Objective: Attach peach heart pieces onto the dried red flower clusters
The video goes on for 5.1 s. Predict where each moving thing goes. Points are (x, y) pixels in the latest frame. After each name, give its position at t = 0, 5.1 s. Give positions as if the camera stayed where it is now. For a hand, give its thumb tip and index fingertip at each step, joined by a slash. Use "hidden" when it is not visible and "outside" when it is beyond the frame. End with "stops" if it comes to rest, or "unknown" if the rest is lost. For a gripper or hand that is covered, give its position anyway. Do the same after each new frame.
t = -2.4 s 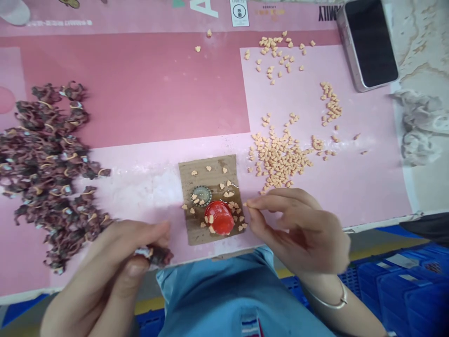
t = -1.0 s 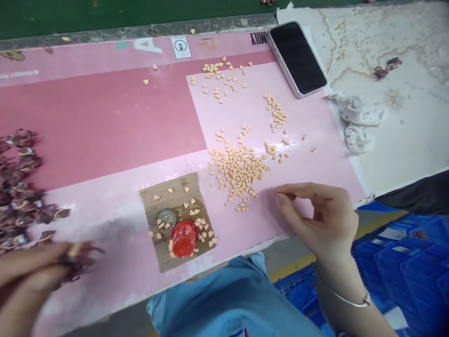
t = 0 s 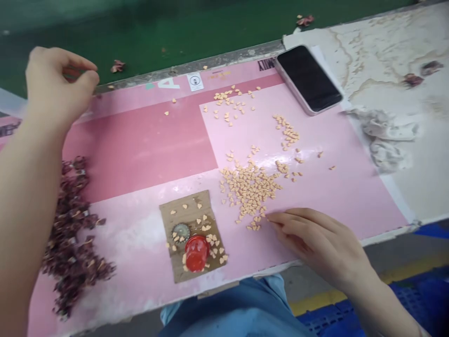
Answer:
left hand: (98, 65)/(86, 72) (196, 299)/(197, 290)
right hand: (281, 227)/(269, 227) (273, 234)/(268, 239)

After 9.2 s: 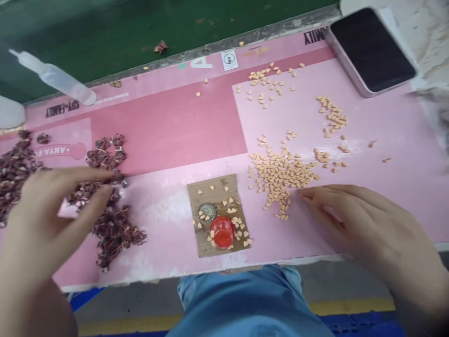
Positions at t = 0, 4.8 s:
left hand: (121, 203)/(113, 190) (136, 171)/(134, 168)
right hand: (311, 206)/(298, 201) (312, 221)/(292, 214)

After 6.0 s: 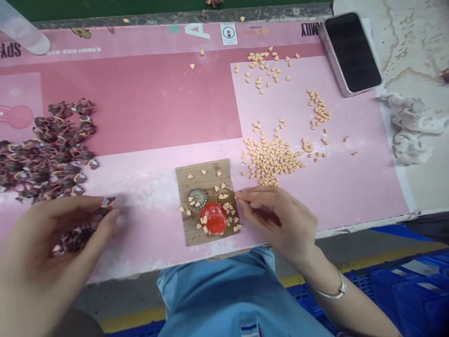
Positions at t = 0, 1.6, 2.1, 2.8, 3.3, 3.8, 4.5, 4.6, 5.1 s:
dark red flower cluster: (106, 205) (194, 247) (159, 118) outside outside stops
dark red flower cluster: hidden (101, 230) (101, 230) (101, 230) (101, 230) (109, 218) (124, 218) (125, 225) (134, 241)
peach heart piece: hidden hidden hidden hidden (296, 183) (236, 195) (233, 196) (234, 198) (237, 210)
left hand: (117, 219)/(93, 203) (174, 288)/(200, 272) unknown
right hand: (241, 198)/(242, 210) (219, 268)/(202, 297) (315, 183)/(319, 181) (303, 168)/(297, 172) (292, 190)/(318, 207) (242, 195)/(249, 210) (240, 196)/(248, 213) (240, 196)/(248, 212) (245, 211)/(263, 236)

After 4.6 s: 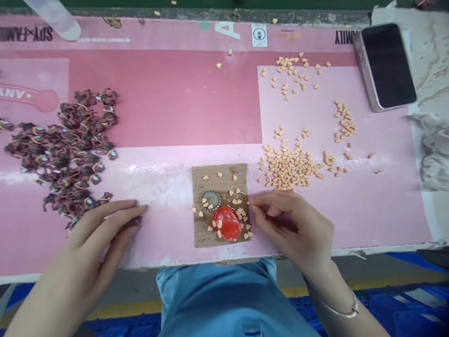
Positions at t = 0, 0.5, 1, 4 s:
dark red flower cluster: (136, 218) (146, 237) (194, 287) outside
peach heart piece: (248, 203) (253, 217) (210, 280) hidden
left hand: (128, 232)/(143, 212) (143, 239)/(149, 243) (187, 277)/(181, 244) unknown
right hand: (254, 202)/(263, 220) (260, 219)/(281, 248) (215, 270)/(259, 336) (313, 195)/(312, 196)

